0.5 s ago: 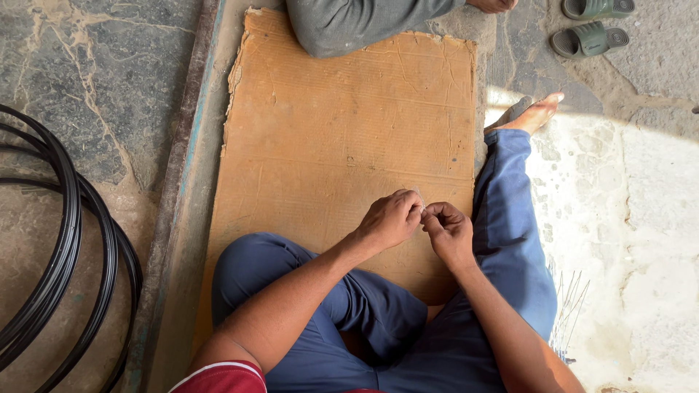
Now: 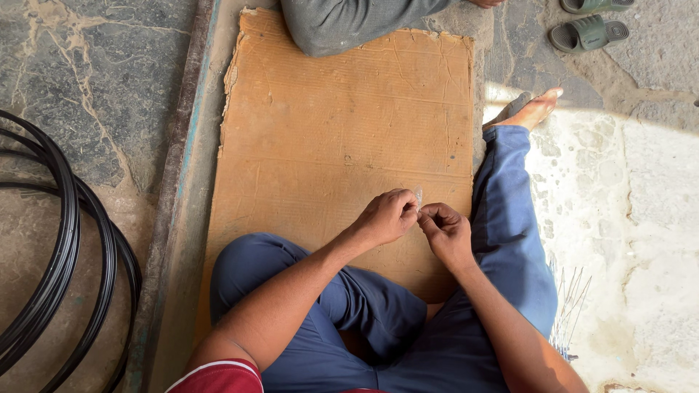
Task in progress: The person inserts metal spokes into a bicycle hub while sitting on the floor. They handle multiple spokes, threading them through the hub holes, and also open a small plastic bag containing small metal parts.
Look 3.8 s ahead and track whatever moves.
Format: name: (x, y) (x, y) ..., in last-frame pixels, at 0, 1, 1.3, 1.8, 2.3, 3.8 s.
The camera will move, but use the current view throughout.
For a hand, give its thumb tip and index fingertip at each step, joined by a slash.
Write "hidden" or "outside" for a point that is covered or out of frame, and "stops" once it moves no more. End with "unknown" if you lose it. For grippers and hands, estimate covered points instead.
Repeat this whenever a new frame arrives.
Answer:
small clear plastic bag of metal parts: (418, 205) (421, 204) (418, 204) (414, 204) (420, 197) (393, 194)
left hand: (413, 211)/(410, 209) (415, 208)/(411, 209) (414, 207)/(411, 208) (411, 208)/(410, 208) (412, 206)/(410, 207) (381, 187)/(384, 188)
right hand: (420, 215)/(419, 217) (420, 214)/(421, 215) (419, 214)/(419, 215) (417, 215)/(417, 214) (428, 209)/(429, 202) (431, 206)/(434, 206)

